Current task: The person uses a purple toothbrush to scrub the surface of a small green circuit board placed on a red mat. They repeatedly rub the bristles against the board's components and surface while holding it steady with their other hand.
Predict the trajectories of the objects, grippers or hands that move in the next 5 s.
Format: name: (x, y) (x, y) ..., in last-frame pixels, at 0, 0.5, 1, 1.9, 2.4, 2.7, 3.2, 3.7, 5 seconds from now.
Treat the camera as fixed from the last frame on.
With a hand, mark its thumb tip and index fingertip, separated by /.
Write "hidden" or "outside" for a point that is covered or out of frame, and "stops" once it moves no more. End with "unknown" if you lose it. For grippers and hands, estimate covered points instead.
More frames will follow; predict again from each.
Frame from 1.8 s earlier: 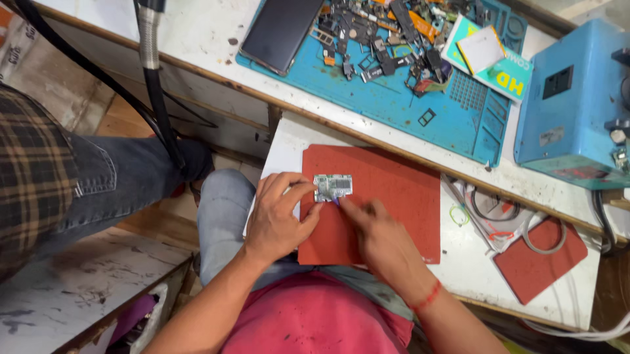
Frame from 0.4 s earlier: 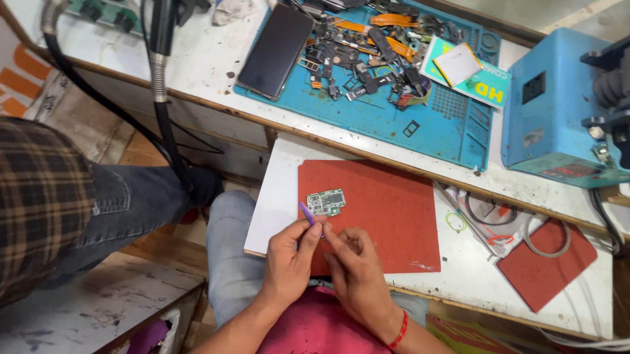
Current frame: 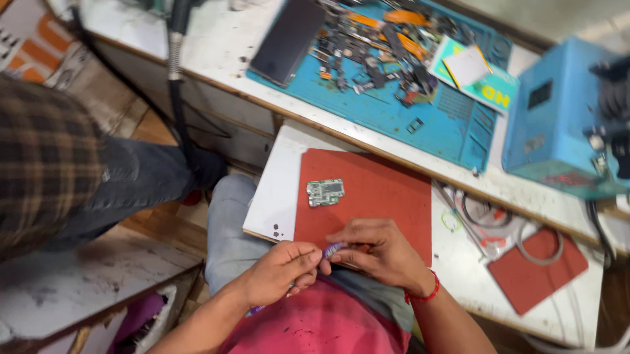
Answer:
purple toothbrush: (307, 267) (300, 244) (319, 221) (328, 199) (330, 215) (323, 210) (318, 217) (317, 221) (304, 205)
left hand: (318, 254)/(325, 275) (297, 274)/(299, 237) (302, 256)/(308, 216) (318, 240)/(316, 205) (317, 249)/(316, 213) (306, 239)/(307, 204) (312, 238)/(314, 217) (310, 243)/(312, 220) (296, 241)/(296, 210)
right hand: (336, 256)/(328, 238) (348, 211)/(349, 176) (343, 206)/(344, 183) (347, 198)/(345, 180) (349, 194)/(347, 177) (349, 196)/(346, 178) outside (424, 348)/(410, 332) (342, 201)/(338, 183)

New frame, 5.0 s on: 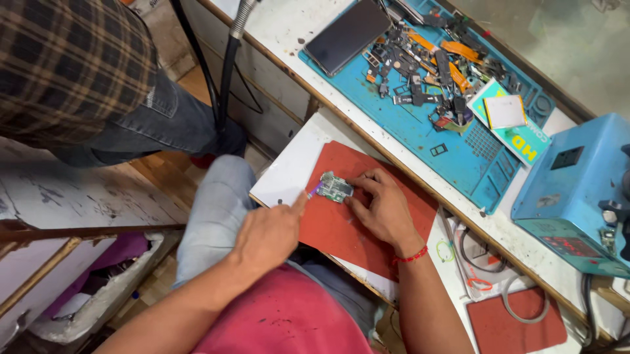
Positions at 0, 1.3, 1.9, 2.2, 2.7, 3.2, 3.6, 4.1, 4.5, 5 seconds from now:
purple toothbrush: (311, 194) (316, 211) (316, 206) (320, 210) (320, 207) (308, 197) (309, 204) (309, 194) (312, 199) (312, 203)

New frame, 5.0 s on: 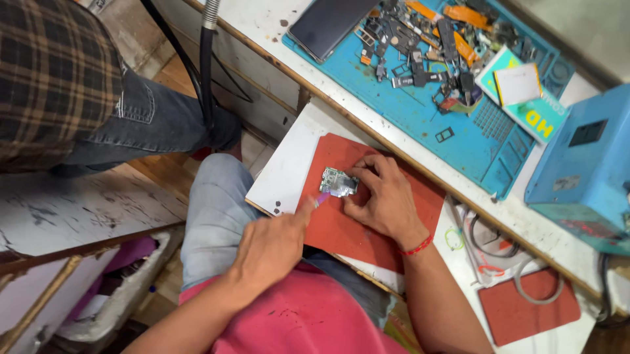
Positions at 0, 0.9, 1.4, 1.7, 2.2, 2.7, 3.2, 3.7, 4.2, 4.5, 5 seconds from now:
purple toothbrush: (318, 202) (326, 211) (318, 203) (313, 199) (308, 207) (315, 198) (312, 202) (319, 191) (303, 210) (321, 174) (319, 207)
left hand: (300, 225)/(309, 199) (311, 230)/(318, 205) (294, 230)/(307, 194) (290, 228)/(302, 193) (286, 240)/(298, 206) (290, 228)/(302, 193) (298, 228)/(303, 201) (294, 219)/(304, 186) (283, 245)/(292, 205) (296, 219)/(308, 178) (300, 237)/(314, 194)

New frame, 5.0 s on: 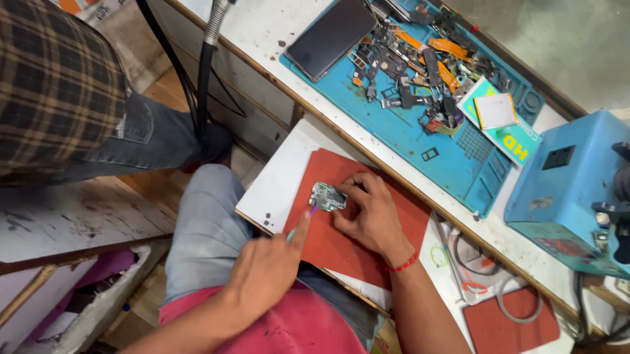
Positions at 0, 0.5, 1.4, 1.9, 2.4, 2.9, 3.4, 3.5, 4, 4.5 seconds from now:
purple toothbrush: (306, 217) (305, 202) (307, 197) (296, 224) (383, 193) (342, 195) (339, 194) (328, 204) (338, 205) (342, 202)
left hand: (285, 247)/(301, 205) (281, 239)/(297, 201) (282, 228)/(301, 189) (288, 232)/(303, 231) (325, 252)/(325, 245) (317, 213)/(304, 182) (314, 209)/(308, 182) (316, 210)/(309, 180) (315, 215)/(301, 188) (315, 212)/(302, 188)
right hand: (337, 212)/(338, 186) (335, 210)/(337, 185) (334, 209)/(336, 183) (334, 211)/(337, 194) (379, 207)/(373, 207) (346, 231)/(339, 200) (354, 232)/(336, 200) (353, 226)/(336, 195) (349, 232)/(338, 201) (349, 238)/(338, 205)

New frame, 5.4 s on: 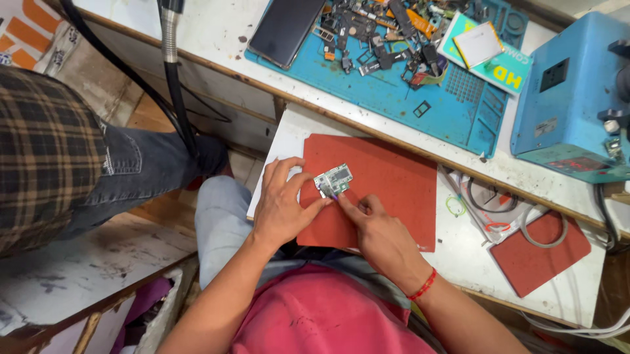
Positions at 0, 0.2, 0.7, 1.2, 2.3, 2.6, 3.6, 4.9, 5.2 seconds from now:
purple toothbrush: (336, 197) (330, 202) (338, 197) (342, 189) (334, 194) (344, 194) (345, 175) (341, 181) (344, 175)
left hand: (327, 203)/(312, 180) (323, 206)/(314, 180) (326, 204)/(314, 179) (325, 206)/(315, 179) (325, 201)/(315, 176) (323, 201)/(314, 179) (324, 200)/(313, 167) (325, 203)/(308, 180) (327, 201)/(309, 178)
right hand: (363, 220)/(341, 191) (360, 221)/(340, 194) (366, 214)/(343, 188) (364, 218)/(344, 190) (366, 222)/(343, 190) (374, 208)/(354, 182) (367, 199)/(348, 174) (367, 201)/(348, 177) (363, 195)/(347, 171)

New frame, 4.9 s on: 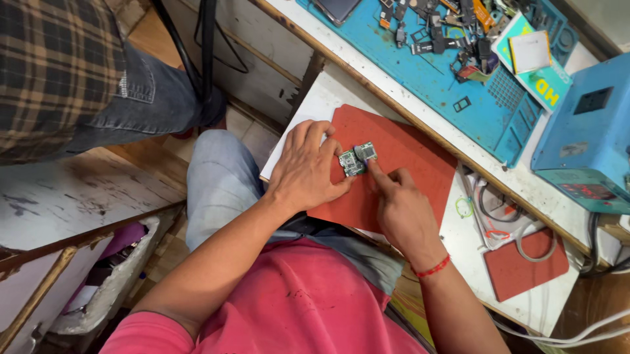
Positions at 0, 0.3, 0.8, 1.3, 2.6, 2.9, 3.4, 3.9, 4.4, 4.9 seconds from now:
purple toothbrush: (366, 161) (370, 156) (383, 153) (372, 161) (380, 153) (355, 165) (355, 165) (369, 151) (358, 161) (348, 170)
right hand: (389, 187)/(374, 159) (385, 180)/(374, 153) (392, 184)/(379, 154) (390, 190)/(378, 160) (400, 179)/(382, 153) (390, 184)/(365, 160) (390, 180)/(368, 155) (388, 182)/(366, 152) (386, 190)/(364, 161) (380, 193)/(362, 161)

